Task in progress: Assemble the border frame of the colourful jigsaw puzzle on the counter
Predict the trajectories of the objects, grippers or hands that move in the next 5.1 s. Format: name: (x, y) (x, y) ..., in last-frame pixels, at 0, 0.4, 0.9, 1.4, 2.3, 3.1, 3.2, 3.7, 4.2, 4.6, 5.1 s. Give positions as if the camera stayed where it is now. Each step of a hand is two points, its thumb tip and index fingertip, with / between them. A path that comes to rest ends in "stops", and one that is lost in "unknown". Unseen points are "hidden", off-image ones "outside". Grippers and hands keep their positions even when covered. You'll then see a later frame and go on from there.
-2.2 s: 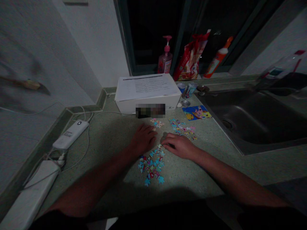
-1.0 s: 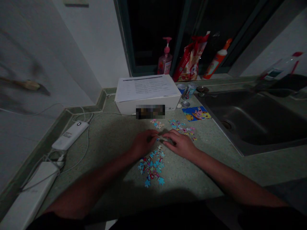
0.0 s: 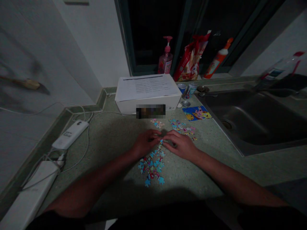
light blue patterned puzzle piece: (162, 141) (165, 136) (170, 131) (173, 133) (175, 131) hidden hidden hidden hidden hidden hidden
left hand: (160, 140)/(161, 135) (149, 129)/(151, 128) (150, 130)/(151, 128) (150, 132)/(153, 130) (160, 143)/(160, 131) (155, 137)/(158, 135) (154, 137)/(157, 136) (153, 135)/(156, 130) (151, 134)/(156, 131) (150, 135)/(153, 135) (146, 146)/(148, 145)
right hand: (164, 143)/(161, 140) (167, 138)/(164, 135) (172, 133)/(170, 131) (175, 134)/(172, 132) (178, 130)/(174, 129) (170, 135)/(168, 136) (170, 135)/(167, 136) (167, 135)/(164, 135) (164, 137)/(159, 134) (165, 136)/(161, 132) (163, 133)/(160, 130)

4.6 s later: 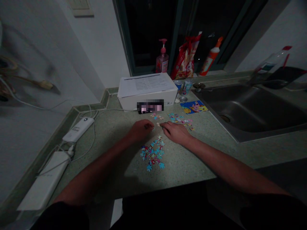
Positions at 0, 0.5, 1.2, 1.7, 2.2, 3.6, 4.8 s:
cream and pink puzzle piece: (158, 125) (158, 124) (158, 124) (157, 126) hidden (154, 127) (180, 113)
left hand: (150, 128)/(153, 128) (147, 137)/(149, 137) (151, 135)/(153, 134) (149, 134)/(152, 133) (151, 130)/(152, 129) (149, 130)/(152, 131) (148, 130)/(150, 129)
right hand: (164, 128)/(161, 126) (163, 126)/(159, 124) (159, 126)/(157, 124) (159, 126)/(159, 127) (155, 130)/(153, 130) (156, 129)/(155, 127) (180, 112)/(181, 112)

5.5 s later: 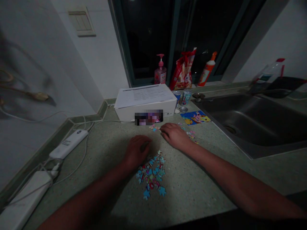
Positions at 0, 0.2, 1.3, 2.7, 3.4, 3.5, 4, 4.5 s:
pink patterned puzzle piece: (160, 130) (161, 131) (154, 143) (170, 128) hidden hidden hidden hidden
pale peach puzzle piece: hidden hidden hidden (159, 128) (159, 128) (159, 128) (159, 130) (157, 135)
left hand: (147, 144)/(151, 142) (148, 145)/(151, 142) (150, 144)/(151, 145) (144, 143)/(148, 136) (145, 144)/(149, 137) stops
right hand: (162, 133)/(160, 131) (163, 133)/(161, 133) (155, 143)/(154, 145) (171, 128)/(171, 127) (166, 130)/(164, 129) (162, 130)/(160, 128) (160, 130)/(160, 128) (159, 134)/(157, 134)

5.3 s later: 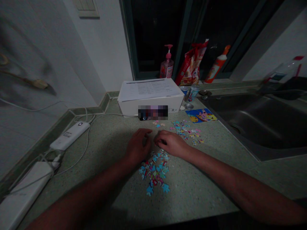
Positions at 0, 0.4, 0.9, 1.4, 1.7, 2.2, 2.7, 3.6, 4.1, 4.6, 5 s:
pink and white puzzle piece: (162, 125) (162, 125) (162, 125) (162, 125) (162, 125) (164, 126) (155, 138) (155, 137) (155, 141) stops
left hand: (147, 139)/(151, 133) (147, 140)/(152, 133) (150, 140)/(154, 138) (151, 140)/(155, 139) (151, 140)/(155, 138) (151, 140)/(155, 139) (152, 140)/(154, 138) (150, 140)/(154, 136) (150, 141)/(153, 141) (151, 142)/(156, 141) (151, 143)/(156, 142)
right hand: (159, 143)/(155, 145) (159, 145)/(156, 146) (159, 145)/(155, 145) (160, 138)/(157, 138) (164, 127)/(162, 125) (166, 127)/(165, 126) (159, 138)/(157, 139) (157, 140)/(154, 136) (161, 129)/(160, 125) (160, 130)/(158, 127) (159, 133)/(157, 130)

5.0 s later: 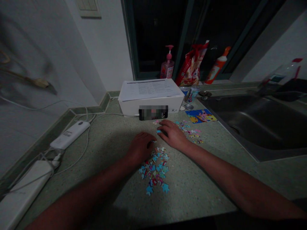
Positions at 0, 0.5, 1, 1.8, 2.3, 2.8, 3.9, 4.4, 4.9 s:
pale pink puzzle piece: (155, 123) (155, 123) (155, 123) (155, 123) (157, 122) (156, 126) (157, 129) (152, 131) hidden
left hand: (151, 143)/(156, 142) (152, 144)/(157, 143) (153, 143)/(157, 143) (149, 140)/(153, 138) (156, 132)/(158, 125) (153, 135)/(157, 129) (154, 137)/(157, 134) (149, 133)/(152, 129) (146, 127)/(148, 125)
right hand: (159, 133)/(157, 130) (161, 135)/(157, 133) (162, 137)/(158, 138) (160, 148)/(160, 144) (161, 141)/(160, 141) (163, 136)/(162, 137) (165, 132)/(163, 134) (159, 136)/(154, 132) (157, 138)/(154, 134)

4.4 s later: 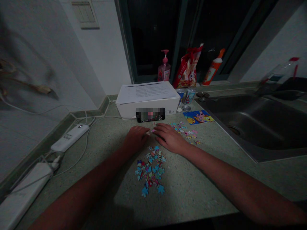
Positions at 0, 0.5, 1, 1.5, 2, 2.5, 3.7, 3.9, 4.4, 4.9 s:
pile of mostly blue puzzle pieces: (150, 171) (150, 171) (150, 171) (150, 171) (150, 171) (150, 171) (150, 161) (145, 155) (138, 147) (138, 150)
left hand: (147, 135)/(150, 131) (143, 129)/(146, 127) (147, 137)/(152, 132) (163, 145)/(167, 137) (159, 135)/(157, 127) (171, 142)/(175, 133) (163, 164)/(166, 158) (160, 159)/(162, 154) (146, 150)/(152, 144) (141, 161)/(145, 145)
right hand: (156, 138)/(152, 134) (154, 140)/(151, 136) (162, 139)/(162, 133) (173, 131)/(174, 132) (173, 128)/(174, 129) (175, 127)/(174, 128) (166, 134)/(164, 130) (167, 134)/(165, 132) (167, 133)/(166, 132) (157, 145)/(152, 141)

